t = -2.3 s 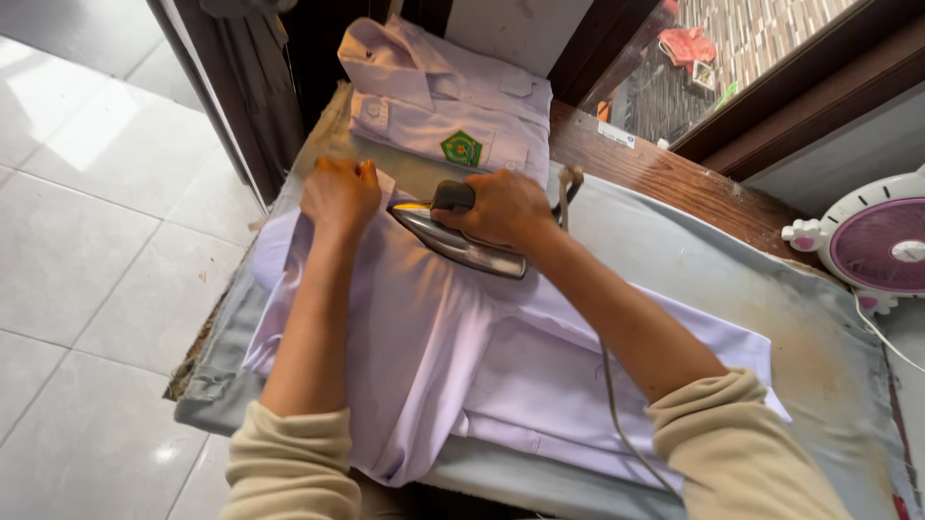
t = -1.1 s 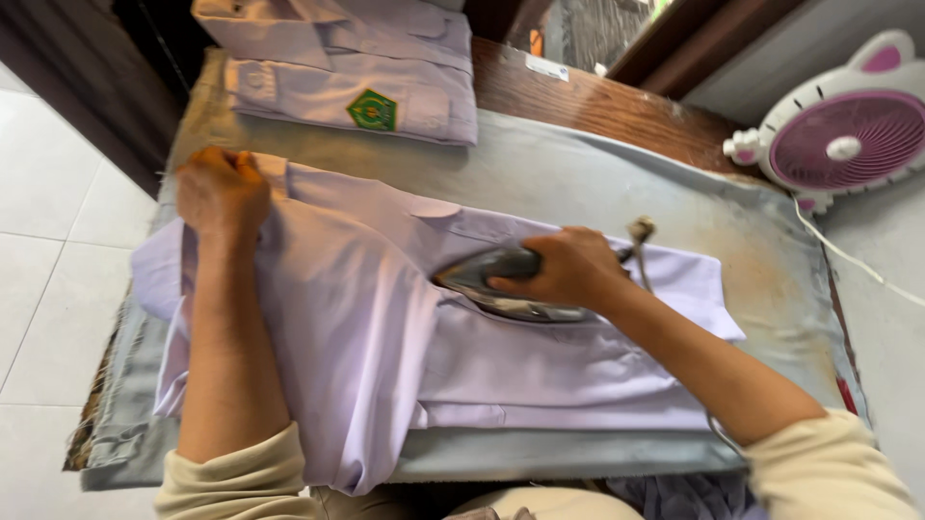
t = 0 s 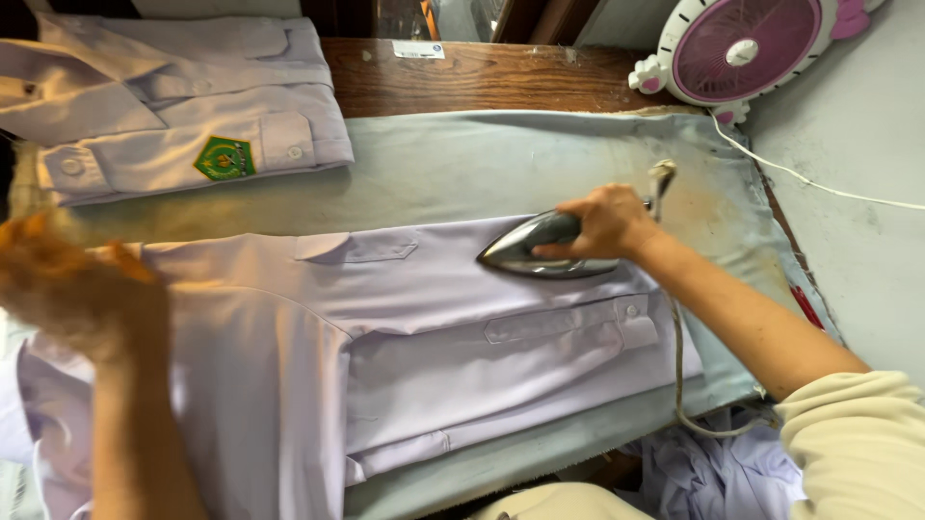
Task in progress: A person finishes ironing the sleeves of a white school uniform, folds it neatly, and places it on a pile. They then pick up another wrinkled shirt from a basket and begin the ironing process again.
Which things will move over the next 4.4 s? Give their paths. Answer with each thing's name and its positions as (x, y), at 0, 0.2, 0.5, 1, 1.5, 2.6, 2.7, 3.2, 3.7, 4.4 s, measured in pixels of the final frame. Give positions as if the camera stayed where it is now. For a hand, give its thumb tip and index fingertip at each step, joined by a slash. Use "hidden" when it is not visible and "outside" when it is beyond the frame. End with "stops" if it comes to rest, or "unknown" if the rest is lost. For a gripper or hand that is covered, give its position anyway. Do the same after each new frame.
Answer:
grey electric iron: (549, 246) (493, 256) (611, 225) (662, 193) (712, 220) stops
white long-sleeved uniform shirt: (361, 339) (361, 339) (361, 339) (361, 339) (394, 372) (438, 444) (428, 378) (403, 349) (395, 356) (396, 355)
left hand: (120, 253)/(38, 228) (276, 260)/(222, 226) (218, 279)/(193, 247) outside outside (212, 473)/(193, 519) (213, 409)/(220, 402) (262, 271)/(251, 268) (171, 303)/(152, 302) (169, 276)/(146, 285)
right hand: (540, 258)/(564, 240) (483, 270)/(523, 246) (596, 223)/(619, 212) (656, 189)/(684, 215) (592, 296)/(603, 249) (640, 314)/(571, 267) (637, 256)/(594, 235) (604, 291)/(614, 288) (430, 426)/(435, 420) (359, 448)/(357, 435)

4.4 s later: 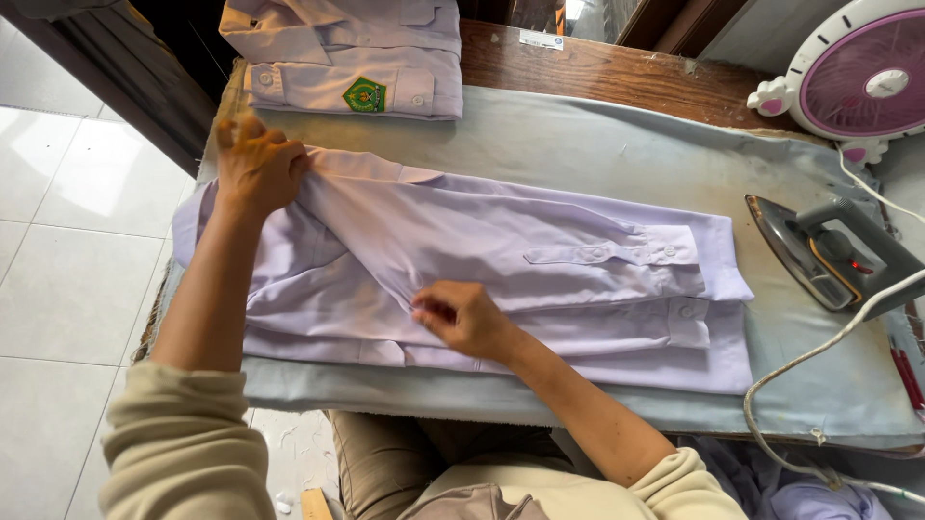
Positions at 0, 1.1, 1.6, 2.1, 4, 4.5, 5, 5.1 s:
white long-sleeved uniform shirt: (462, 267) (479, 271) (500, 270) (477, 272) hidden (456, 274) (475, 272) (472, 272)
left hand: (314, 163)/(297, 167) (417, 309)/(421, 303) (434, 377)/(431, 336) (342, 324)/(351, 315) unknown
right hand: (416, 323)/(416, 313) (670, 247)/(700, 254) (717, 269)/(719, 278) (728, 307)/(746, 295) (800, 377)/(796, 385) (699, 272)/(700, 286) (693, 267)/(717, 281) (684, 268)/(711, 278)

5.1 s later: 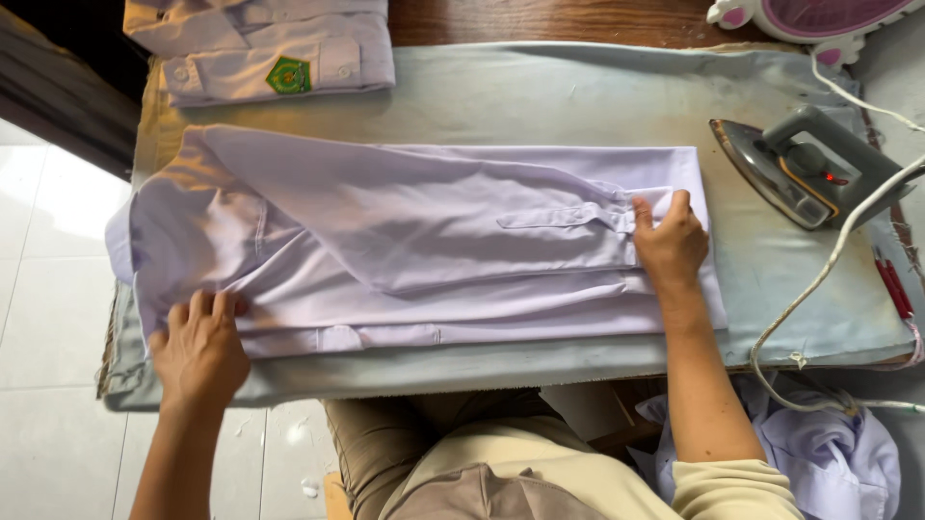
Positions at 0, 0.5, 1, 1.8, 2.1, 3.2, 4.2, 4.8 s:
grey electric iron: (795, 170) (795, 170) (795, 170) (795, 170) (780, 171) (307, 267) (528, 263) (655, 303)
white long-sleeved uniform shirt: (419, 243) (421, 246) (437, 248) (408, 246) stops
left hand: (214, 350)/(236, 317) (296, 152)/(295, 160) (295, 186)/(277, 168) (388, 305)/(350, 237) (379, 358)/(368, 305) (216, 335)/(168, 305) (351, 252)/(315, 204) (427, 247)/(414, 206)
right hand: (642, 207)/(672, 214) (645, 199)/(662, 204) (625, 208)/(659, 194) (888, 113)/(919, 107) (782, 139)/(823, 150) (264, 244)/(321, 229) (510, 240)/(574, 250) (641, 279)/(695, 303)

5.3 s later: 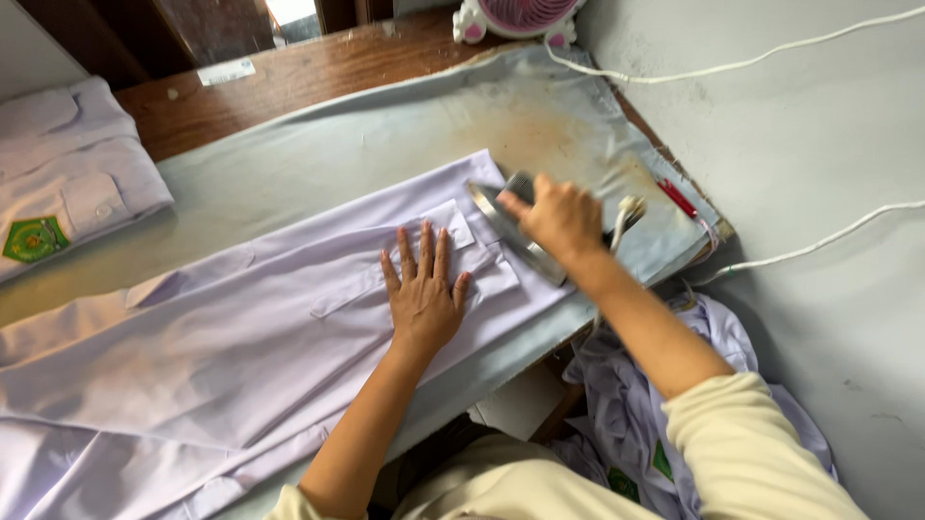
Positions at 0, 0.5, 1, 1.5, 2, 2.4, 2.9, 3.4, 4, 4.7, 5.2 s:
grey electric iron: (516, 228) (484, 239) (545, 158) (563, 157) stops
white long-sleeved uniform shirt: (267, 354) (267, 354) (267, 354) (257, 357) (218, 372) (248, 365) (241, 362) (223, 375) (236, 375) (318, 297) (315, 309)
left hand: (469, 280)/(441, 236) (454, 281)/(430, 242) (453, 286)/(443, 246) (465, 286)/(443, 245) (467, 292)/(446, 249) (465, 257)/(453, 223) (467, 249)/(461, 233) (479, 235)/(456, 242) (488, 224)/(488, 220) (240, 263)/(260, 262) (171, 366)/(185, 372)
right hand: (502, 207)/(540, 214) (467, 206)/(507, 212) (526, 128)/(561, 117) (490, 236)/(526, 225) (461, 261)/(451, 206) (480, 285)/(477, 209) (473, 272)/(472, 224) (515, 301)/(508, 298) (305, 320)/(299, 267) (342, 241)/(345, 214) (356, 285)/(348, 265)

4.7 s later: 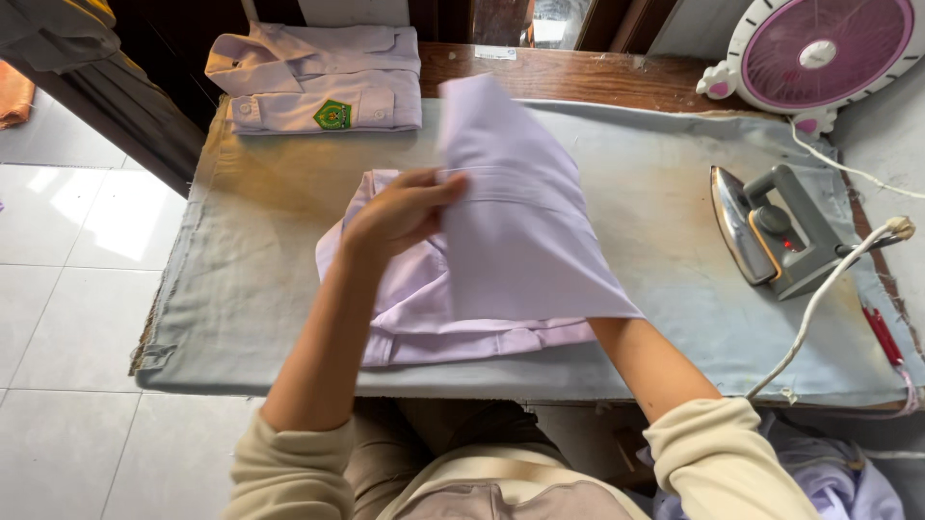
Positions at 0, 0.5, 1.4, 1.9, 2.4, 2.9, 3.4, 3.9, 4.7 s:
white long-sleeved uniform shirt: (477, 253) (460, 264) (455, 259) (448, 267) (444, 264) (445, 262) (428, 272) (441, 261) (446, 263)
left hand: (468, 187)/(474, 196) (361, 247)/(363, 257) (359, 211)/(373, 209) (344, 253)/(342, 226) (340, 225)/(347, 201) (355, 200)/(370, 176) (373, 167)/(398, 151) (383, 177)/(395, 168) (373, 199)/(385, 172)
right hand: (518, 219)/(530, 199) (510, 259)/(512, 241) (448, 345)/(447, 337) (440, 384)/(448, 378) (394, 331)/(413, 327) (401, 289)/(406, 265) (438, 279)/(436, 267) (414, 262)/(422, 243) (418, 258)/(433, 230)

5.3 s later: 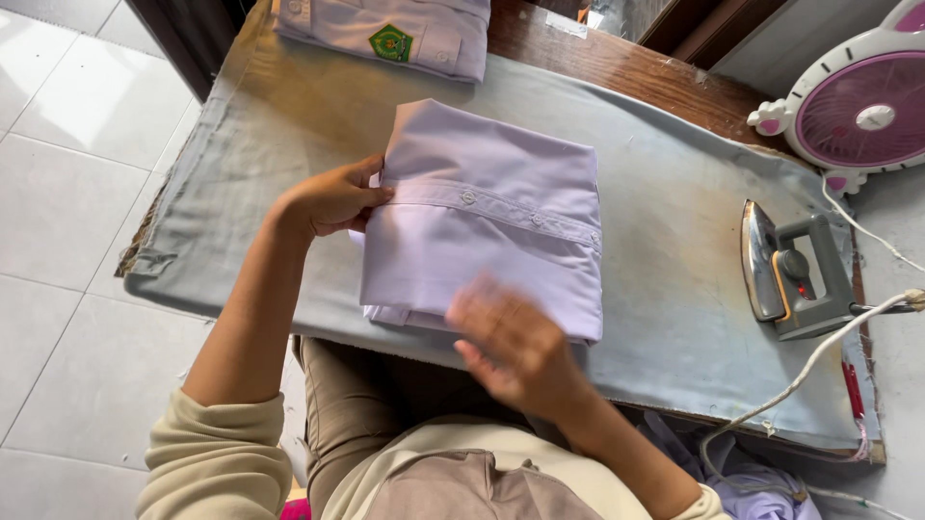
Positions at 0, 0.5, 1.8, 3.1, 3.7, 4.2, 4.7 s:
white long-sleeved uniform shirt: (484, 224) (488, 234) (487, 241) (499, 239) (577, 167) (525, 243) (528, 236)
left hand: (394, 202)/(396, 169) (395, 209)/(376, 184) (443, 148)/(426, 148) (442, 154)/(449, 160) outside/(444, 19) (453, 138)/(441, 144) (466, 106)/(458, 113)
right hand: (454, 361)/(444, 322) (483, 335)/(464, 296) (570, 330)/(584, 279) (412, 305)/(395, 270) (779, 134)/(760, 117) (622, 180)/(616, 173) (614, 155)/(614, 168)

